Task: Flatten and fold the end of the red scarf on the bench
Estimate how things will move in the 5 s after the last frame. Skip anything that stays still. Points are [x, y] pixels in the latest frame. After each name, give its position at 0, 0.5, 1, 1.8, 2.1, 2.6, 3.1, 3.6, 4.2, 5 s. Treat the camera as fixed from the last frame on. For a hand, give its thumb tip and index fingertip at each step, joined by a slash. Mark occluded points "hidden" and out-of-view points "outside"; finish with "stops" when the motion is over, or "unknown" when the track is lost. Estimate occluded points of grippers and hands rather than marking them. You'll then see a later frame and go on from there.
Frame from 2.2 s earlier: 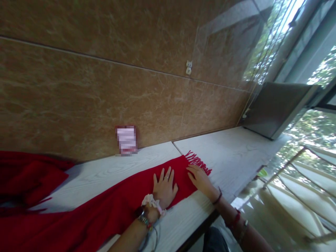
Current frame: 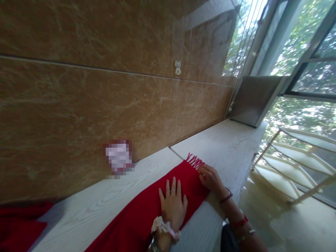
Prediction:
red fringed scarf: [131, 225] [129, 227] [124, 233] [123, 233] [122, 235] [120, 238] outside outside outside outside
left hand: [181, 196]/[179, 180] [181, 196]/[179, 181] [180, 194]/[178, 181] [181, 196]/[178, 181] [181, 196]/[178, 181] [181, 196]/[178, 181] [183, 195]/[178, 181] [162, 208]/[155, 195] [155, 211]/[149, 197] [153, 212]/[147, 199]
right hand: [202, 173]/[199, 177] [202, 174]/[199, 178] [204, 172]/[201, 176] [186, 169]/[180, 163] [186, 167]/[181, 162] [185, 168]/[180, 161] [181, 170]/[177, 163] [176, 182]/[170, 173] [176, 180]/[171, 170] [179, 179]/[174, 172]

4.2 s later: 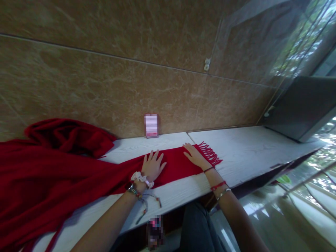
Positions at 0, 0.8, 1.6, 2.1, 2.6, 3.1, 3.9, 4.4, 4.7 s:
right hand: [185, 153]/[182, 146] [187, 154]/[185, 149] [184, 154]/[181, 147] [195, 150]/[193, 146] [190, 153]/[187, 149] [193, 166]/[187, 160] [204, 168]/[199, 166] [220, 200]/[216, 187] outside/[231, 240]

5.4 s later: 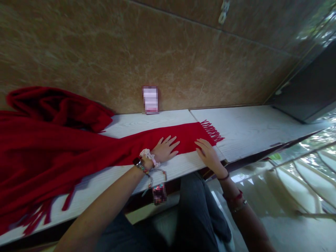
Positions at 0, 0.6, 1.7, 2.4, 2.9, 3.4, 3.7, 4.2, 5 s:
left hand: [178, 152]/[179, 142] [175, 148]/[174, 139] [168, 142]/[164, 134] [169, 142]/[164, 134] [167, 142]/[164, 134] [161, 138]/[160, 131] stops
right hand: [197, 149]/[193, 143] [196, 142]/[191, 136] [185, 134]/[182, 131] [188, 133]/[184, 128] [175, 136]/[171, 131] [180, 129]/[177, 124] [189, 127]/[186, 123] [178, 133]/[174, 128] [185, 130]/[182, 125]

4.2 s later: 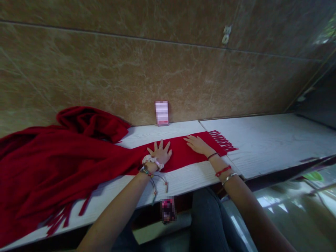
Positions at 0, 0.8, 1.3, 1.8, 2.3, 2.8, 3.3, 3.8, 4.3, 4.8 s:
red fringed scarf: [128, 161] [129, 160] [126, 160] [122, 162] [120, 152] [118, 159] [122, 158] [120, 158] [120, 158] [125, 157]
left hand: [170, 150]/[169, 143] [170, 150]/[169, 143] [167, 150]/[166, 142] [115, 175]/[126, 165] [116, 138]/[120, 131] [133, 164]/[141, 153] [142, 164]/[147, 160] [142, 167]/[148, 162] [150, 168]/[154, 158] [151, 163]/[160, 157]
right hand: [188, 144]/[184, 139] [195, 141]/[192, 136] [179, 155]/[173, 147] [179, 163]/[173, 156] [181, 160]/[176, 155] [182, 159]/[177, 155] [183, 158]/[178, 154] [185, 159]/[179, 154] [181, 164]/[177, 158] [179, 164]/[174, 157]

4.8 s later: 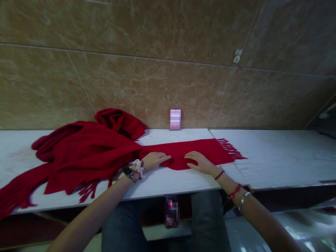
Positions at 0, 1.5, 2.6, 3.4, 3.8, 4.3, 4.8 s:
left hand: [162, 162]/[170, 158] [161, 153]/[169, 148] [164, 157]/[166, 155] [165, 162]/[167, 163] [166, 165]/[167, 165] [167, 168]/[167, 167] [164, 167]/[164, 167]
right hand: [187, 165]/[183, 159] [186, 154]/[184, 147] [186, 155]/[184, 156] [184, 158]/[184, 161] [165, 145]/[164, 144] stops

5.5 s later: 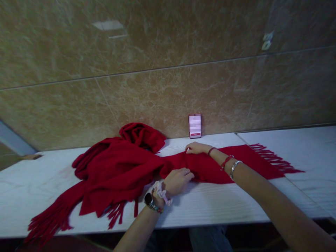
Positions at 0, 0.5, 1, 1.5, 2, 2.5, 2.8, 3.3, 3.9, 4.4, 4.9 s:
left hand: [189, 180]/[192, 180] [193, 184]/[195, 185] [194, 182]/[195, 180] [202, 170]/[193, 156] [204, 173]/[192, 156] unknown
right hand: [188, 154]/[186, 153] [191, 154]/[191, 152] [200, 164]/[195, 156] [201, 163]/[197, 155] [205, 160]/[202, 151] [223, 155]/[218, 149] [240, 148]/[238, 142] [216, 162]/[210, 154] [217, 164]/[208, 155] [214, 171]/[206, 161] [215, 171]/[207, 161]

